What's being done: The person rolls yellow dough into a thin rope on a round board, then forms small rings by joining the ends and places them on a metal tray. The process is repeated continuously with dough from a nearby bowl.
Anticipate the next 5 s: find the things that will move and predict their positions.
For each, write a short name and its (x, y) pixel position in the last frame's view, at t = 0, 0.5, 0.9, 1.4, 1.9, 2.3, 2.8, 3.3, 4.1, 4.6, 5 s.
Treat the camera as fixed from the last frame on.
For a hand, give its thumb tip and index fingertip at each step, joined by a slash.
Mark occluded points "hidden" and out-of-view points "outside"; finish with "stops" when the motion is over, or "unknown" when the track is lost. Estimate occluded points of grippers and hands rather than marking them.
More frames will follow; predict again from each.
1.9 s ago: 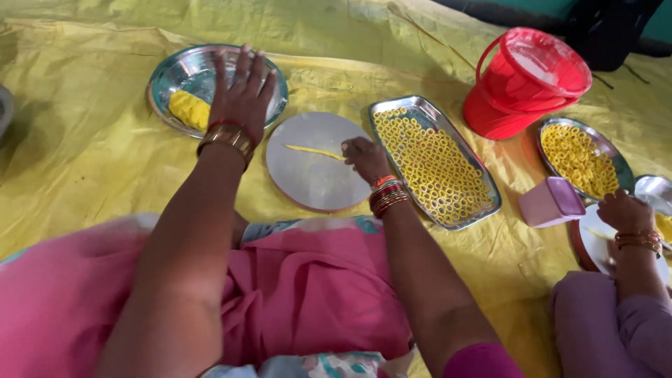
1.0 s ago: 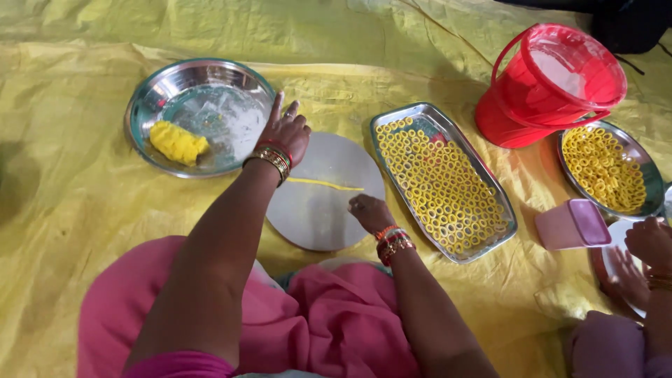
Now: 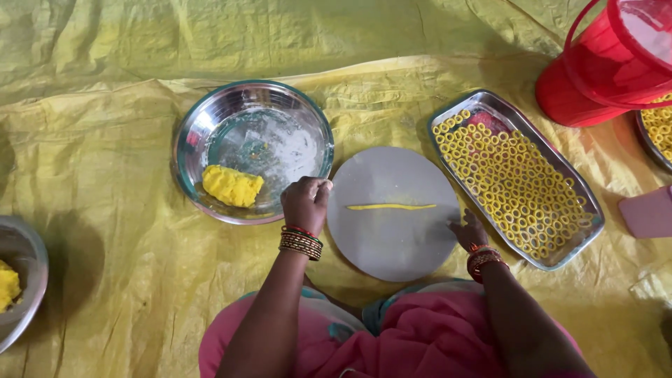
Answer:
left hand: (328, 185)/(327, 187) (341, 195)/(333, 193) (349, 192)/(335, 195) (346, 189)/(335, 194) (343, 196)/(341, 196) (338, 195)/(333, 198) (349, 209)/(344, 209) (346, 197)/(341, 199) (350, 201)/(345, 202) stops
right hand: (442, 220)/(465, 202) (432, 218)/(442, 203) (428, 210)/(424, 204) (404, 207)/(400, 204) (404, 213)/(399, 207) (407, 209)/(401, 206) (405, 207)/(400, 203) (395, 214)/(395, 206) (392, 214)/(397, 209) (403, 203)/(393, 199) (391, 208)/(392, 203)

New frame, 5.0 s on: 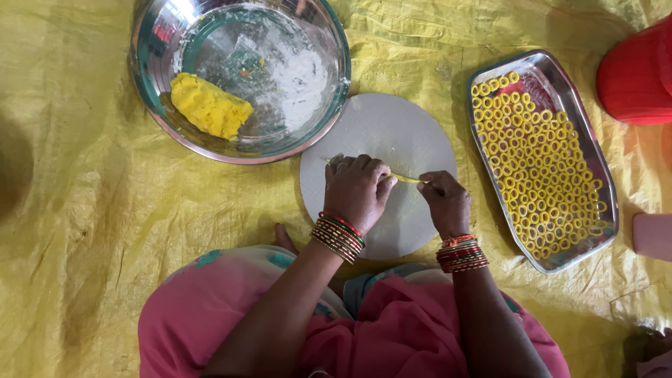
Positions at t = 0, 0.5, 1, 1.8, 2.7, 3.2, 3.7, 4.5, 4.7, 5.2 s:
left hand: (392, 178)/(383, 174) (392, 181)/(385, 177) (410, 206)/(393, 166) (394, 172)/(389, 187) (409, 189)/(402, 167) (438, 220)/(424, 212) (421, 209)/(419, 210) (404, 202)/(401, 196) (397, 186)/(394, 182) (387, 173)/(386, 173)
right hand: (423, 184)/(425, 177) (421, 184)/(424, 172) (462, 170)/(408, 166) (450, 186)/(393, 171) (470, 181)/(415, 164) (446, 187)/(392, 168) (438, 185)/(375, 176) (412, 187)/(379, 194) (412, 195)/(400, 189) (424, 182)/(426, 179)

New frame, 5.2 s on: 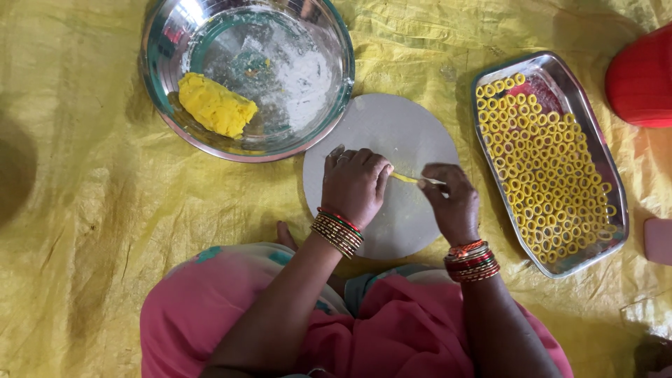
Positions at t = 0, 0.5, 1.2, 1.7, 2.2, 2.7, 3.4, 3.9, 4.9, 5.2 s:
yellow dough rope: (400, 176) (400, 176) (377, 190) (377, 194) (370, 181) (351, 163) (349, 148) (345, 150) (341, 157) (349, 158)
left hand: (387, 168)/(386, 169) (371, 165)/(372, 164) (358, 184)/(361, 170) (351, 182)/(349, 181) (341, 173)/(338, 168) (352, 160)/(351, 155) (353, 161)/(349, 157) (348, 165)/(346, 162) (345, 170)/(340, 170) (347, 174)/(344, 173)
right hand: (425, 179)/(427, 176) (431, 174)/(435, 162) (424, 169)/(422, 160) (417, 199)/(418, 189) (413, 197)/(412, 196) (415, 142)/(425, 117) (379, 152)/(393, 121) (373, 157)/(389, 126) (360, 177)/(371, 143) (383, 151)/(400, 118)

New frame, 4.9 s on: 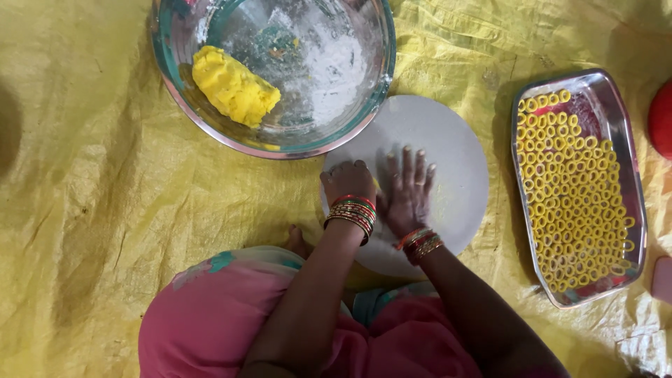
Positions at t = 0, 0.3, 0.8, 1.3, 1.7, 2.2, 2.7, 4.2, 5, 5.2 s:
yellow dough rope: (377, 184) (385, 184) (393, 187) (391, 185) (389, 184) (382, 179) (387, 182) (405, 203) (412, 182) (420, 181)
left hand: (361, 174)/(354, 170) (363, 178)/(358, 175) (366, 178)/(362, 175) (366, 179)/(362, 172) (368, 179)/(363, 172) (369, 175)/(364, 171) (366, 176)/(362, 171) (402, 186)/(402, 182) (407, 185)/(399, 180) (410, 193)/(407, 187)
right hand: (376, 183)/(395, 148) (404, 156)/(430, 124) (434, 157)/(459, 131) (407, 186)/(428, 154) (403, 197)/(418, 163) (386, 199)/(395, 163) (398, 173)/(419, 142) (413, 205)/(414, 199) (440, 191)/(428, 198) (443, 179)/(426, 183)

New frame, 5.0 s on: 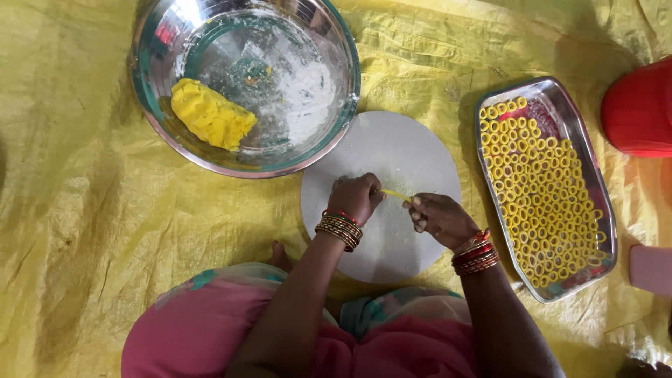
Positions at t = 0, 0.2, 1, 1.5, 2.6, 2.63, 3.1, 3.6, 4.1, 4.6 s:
yellow dough rope: (390, 193) (396, 191) (390, 193) (342, 195) hidden hidden (385, 210) stops
small yellow dough ring: hidden hidden (398, 191) (426, 201) (422, 232) (422, 231) (417, 221) (420, 226) (418, 230) (416, 234)
left hand: (385, 196)/(377, 192) (388, 203)/(385, 198) (382, 195)/(383, 193) (392, 213)/(395, 191) (414, 235)/(418, 219) (415, 237)/(419, 218) (410, 223)/(410, 212) (412, 220)/(410, 214) (414, 223)/(409, 220) (417, 238)/(408, 224)
right hand: (416, 199)/(406, 207) (416, 187)/(402, 193) (401, 198)/(400, 195) (432, 204)/(425, 204) (435, 236)/(424, 232) (434, 234)/(424, 231) (429, 234)/(422, 219) (436, 235)/(436, 217) (433, 237)/(425, 224) (429, 227)/(421, 227)

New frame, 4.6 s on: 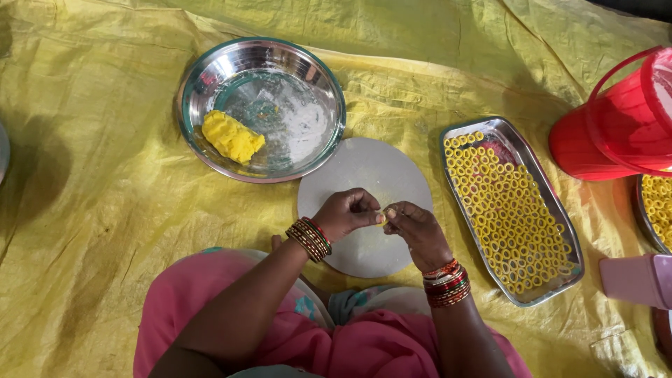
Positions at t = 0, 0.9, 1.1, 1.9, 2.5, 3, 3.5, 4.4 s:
small yellow dough ring: (382, 219) (378, 218) (377, 217) (379, 218) (381, 217) (375, 220) (394, 200) (516, 292)
rectangular steel tray of dough rings: (511, 211) (511, 211) (511, 211) (511, 211) (511, 211) (511, 211) (511, 211) (518, 196)
left hand: (381, 218)/(376, 213) (377, 217)/(377, 208) (376, 216)/(376, 206) (377, 216)/(378, 209) (377, 213)/(379, 209) (371, 217)/(372, 211) (369, 203)/(371, 191) (366, 205)/(367, 194)
right hand: (391, 212)/(386, 215) (393, 212)/(382, 218) (390, 214)/(381, 218) (395, 210)/(385, 216) (393, 209)/(382, 213) (383, 216)/(375, 220) (409, 196)/(397, 199) (513, 296)/(520, 288)

